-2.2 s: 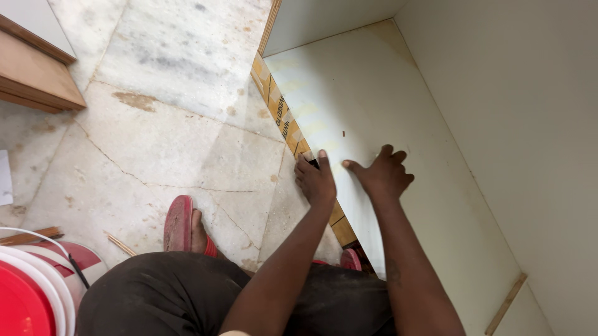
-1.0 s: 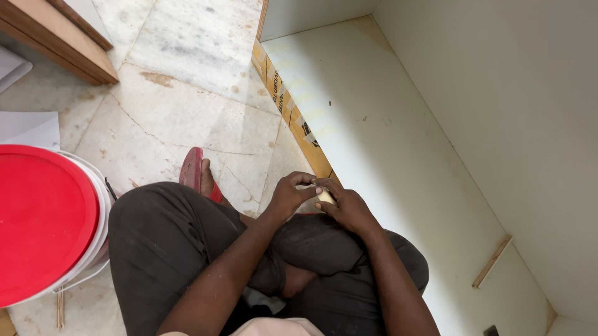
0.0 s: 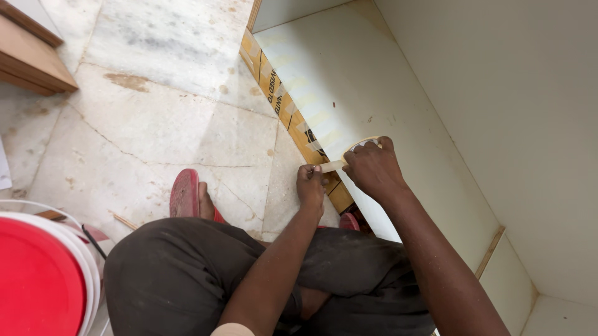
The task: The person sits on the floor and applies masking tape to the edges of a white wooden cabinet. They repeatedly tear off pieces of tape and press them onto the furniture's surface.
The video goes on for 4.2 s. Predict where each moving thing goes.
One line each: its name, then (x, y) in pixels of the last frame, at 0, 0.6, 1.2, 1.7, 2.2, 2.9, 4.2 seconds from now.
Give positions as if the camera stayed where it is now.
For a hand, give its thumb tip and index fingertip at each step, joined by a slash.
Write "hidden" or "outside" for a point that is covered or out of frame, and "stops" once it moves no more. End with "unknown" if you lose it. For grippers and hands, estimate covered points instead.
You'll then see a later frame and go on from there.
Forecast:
roll of cream masking tape: (363, 149) (361, 143) hidden hidden (379, 135) (382, 149) outside
left hand: (319, 167)/(319, 169) (318, 164)/(319, 168) (321, 163)/(321, 178) (342, 158)/(308, 150) (339, 148)/(297, 146) (307, 137)/(288, 145) (386, 313)/(377, 292)
right hand: (347, 169)/(354, 164) (342, 162)/(350, 160) (354, 157)/(355, 151) (355, 149)/(361, 148) (347, 146)/(351, 145) (329, 147)/(372, 134) outside/(415, 325)

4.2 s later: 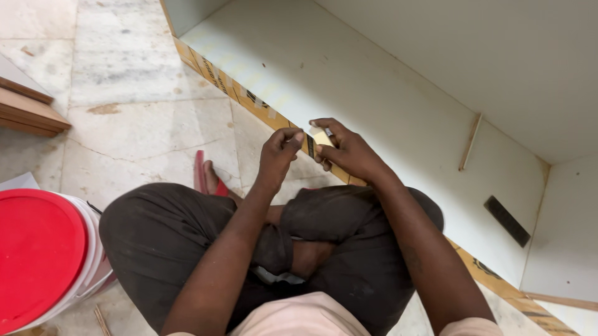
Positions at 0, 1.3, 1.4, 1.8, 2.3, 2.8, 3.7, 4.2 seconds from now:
roll of cream masking tape: (320, 140) (300, 55) (299, 54) (297, 50) (319, 55) (323, 58) (335, 93) (324, 76)
left hand: (300, 136)/(301, 134) (289, 111)/(290, 115) (290, 111)/(291, 115) (288, 107)/(291, 112) (283, 105)/(289, 116) (291, 93)/(276, 104) (296, 91)/(268, 103) (267, 99)/(275, 111)
right hand: (317, 148)/(312, 125) (292, 76)/(294, 77) (292, 72)/(293, 75) (291, 68)/(291, 71) (302, 68)/(299, 78) (298, 80)/(304, 79) (314, 85)/(319, 84) (288, 93)/(319, 69)

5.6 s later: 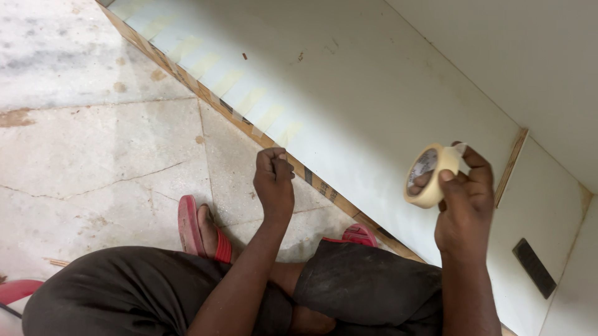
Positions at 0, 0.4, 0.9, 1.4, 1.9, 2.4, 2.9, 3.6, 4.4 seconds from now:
roll of cream masking tape: (431, 175) (431, 182) (426, 172) (322, 198) (318, 191) (322, 133) (320, 127) (330, 114) (362, 109)
left hand: (283, 156)/(285, 153) (320, 169)/(293, 144) (364, 232)/(362, 219) (298, 185)/(296, 169) (294, 174)/(292, 178) (291, 156)/(294, 159) (294, 157)/(299, 162) (296, 152)/(306, 167) (317, 145)/(274, 151)
right hand: (442, 176)/(453, 148) (448, 181)/(458, 152) (441, 170)/(454, 141) (322, 193)/(315, 174) (315, 191)/(317, 163) (309, 160)/(316, 157) (313, 150)/(315, 152) (313, 145)/(315, 140) (322, 138)/(330, 133)

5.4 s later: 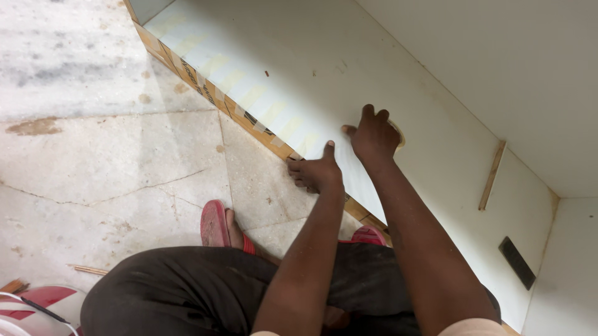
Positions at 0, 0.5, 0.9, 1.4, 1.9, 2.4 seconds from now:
roll of cream masking tape: (392, 136) (379, 144) (371, 143) (379, 146) (424, 250) (384, 283)
left hand: (333, 143)/(289, 163) (303, 177)/(307, 183) (297, 175)/(305, 190) (304, 181)/(309, 190) (321, 214)/(324, 215) (380, 275)/(370, 262)
right hand: (344, 132)/(368, 121) (323, 154)/(364, 125) (313, 157)/(351, 126) (349, 138)/(364, 130) (437, 241)/(424, 218) (385, 290)/(374, 263)

